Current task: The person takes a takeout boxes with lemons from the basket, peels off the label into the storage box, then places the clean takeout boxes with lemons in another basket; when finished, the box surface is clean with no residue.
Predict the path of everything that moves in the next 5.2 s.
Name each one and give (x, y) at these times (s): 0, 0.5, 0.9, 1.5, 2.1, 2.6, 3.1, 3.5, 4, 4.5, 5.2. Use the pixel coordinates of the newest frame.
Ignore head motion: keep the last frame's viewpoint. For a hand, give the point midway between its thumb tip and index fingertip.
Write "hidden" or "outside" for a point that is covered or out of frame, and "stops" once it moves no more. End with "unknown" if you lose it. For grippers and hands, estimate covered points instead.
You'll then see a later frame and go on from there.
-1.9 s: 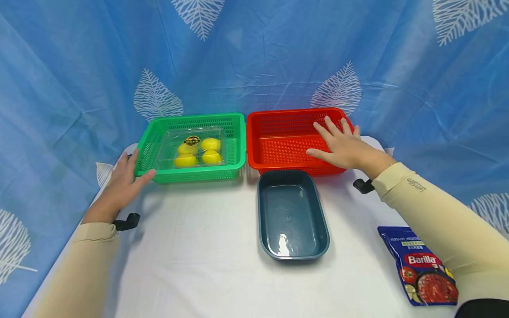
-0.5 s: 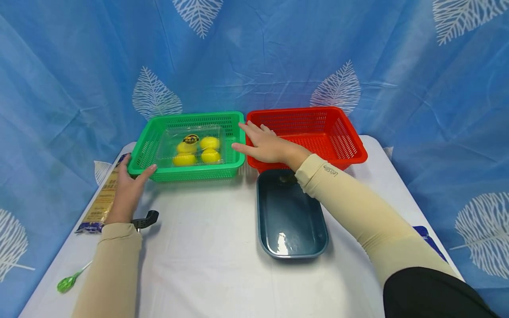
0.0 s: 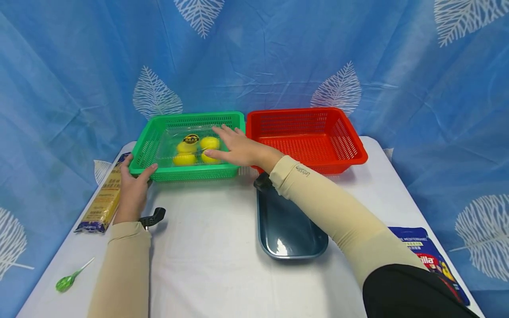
clear plastic takeout box of lemons: (190, 147) (190, 147) (191, 146) (190, 147) (191, 146) (190, 146) (190, 145) (188, 139) (181, 135) (176, 134) (184, 147)
black and yellow label sticker: (191, 139) (191, 139) (191, 138) (191, 139) (191, 139) (191, 138) (192, 135) (192, 129) (185, 124) (180, 123) (186, 136)
right hand: (209, 139) (202, 142) (208, 136) (215, 138) (216, 139) (215, 139) (215, 137) (216, 131) (211, 127) (210, 126) (220, 138)

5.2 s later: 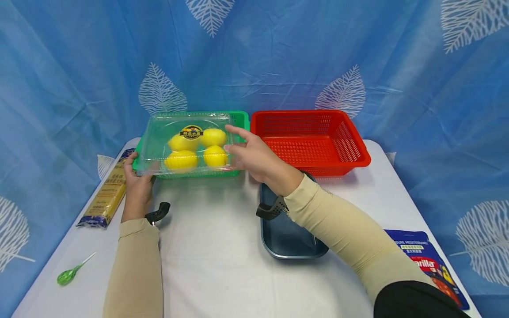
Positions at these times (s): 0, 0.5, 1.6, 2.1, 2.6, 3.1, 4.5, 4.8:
clear plastic takeout box of lemons: (189, 144) (199, 164) (207, 208) stops
black and yellow label sticker: (192, 133) (200, 151) (205, 197) (207, 199) stops
right hand: (225, 136) (236, 154) (241, 196) (241, 199) (239, 202) (235, 215) stops

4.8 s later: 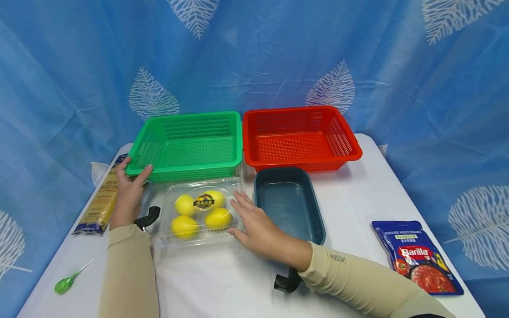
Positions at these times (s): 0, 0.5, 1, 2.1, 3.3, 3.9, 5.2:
left hand: (138, 161) (156, 193) (175, 215) (175, 212) unknown
right hand: (230, 216) (230, 216) (230, 215) (205, 193) (198, 198) (201, 197) (202, 204)

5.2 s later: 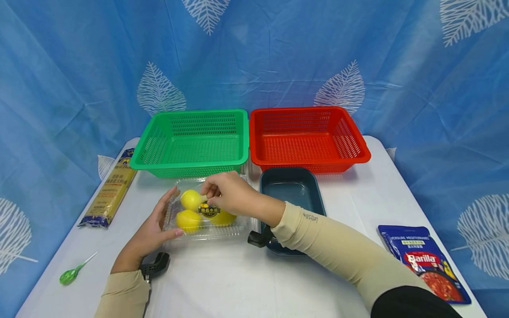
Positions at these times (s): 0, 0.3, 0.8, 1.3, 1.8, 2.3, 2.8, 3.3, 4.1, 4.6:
black and yellow label sticker: (209, 209) (225, 202) (270, 197) (286, 207) stops
right hand: (207, 201) (224, 193) (271, 187) (289, 196) (290, 183) (315, 162) (340, 161) (344, 158) stops

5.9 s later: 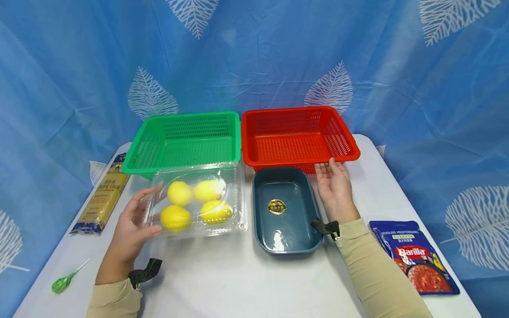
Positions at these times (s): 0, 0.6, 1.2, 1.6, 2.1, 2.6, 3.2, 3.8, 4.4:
clear plastic takeout box of lemons: (196, 201) (220, 171) (241, 140) (256, 129) (272, 129) (284, 131) (291, 135) (297, 139) (296, 143)
left hand: (160, 207) (183, 175) (208, 143) (226, 130) (246, 127) (264, 125) (277, 126) (283, 131) (280, 137)

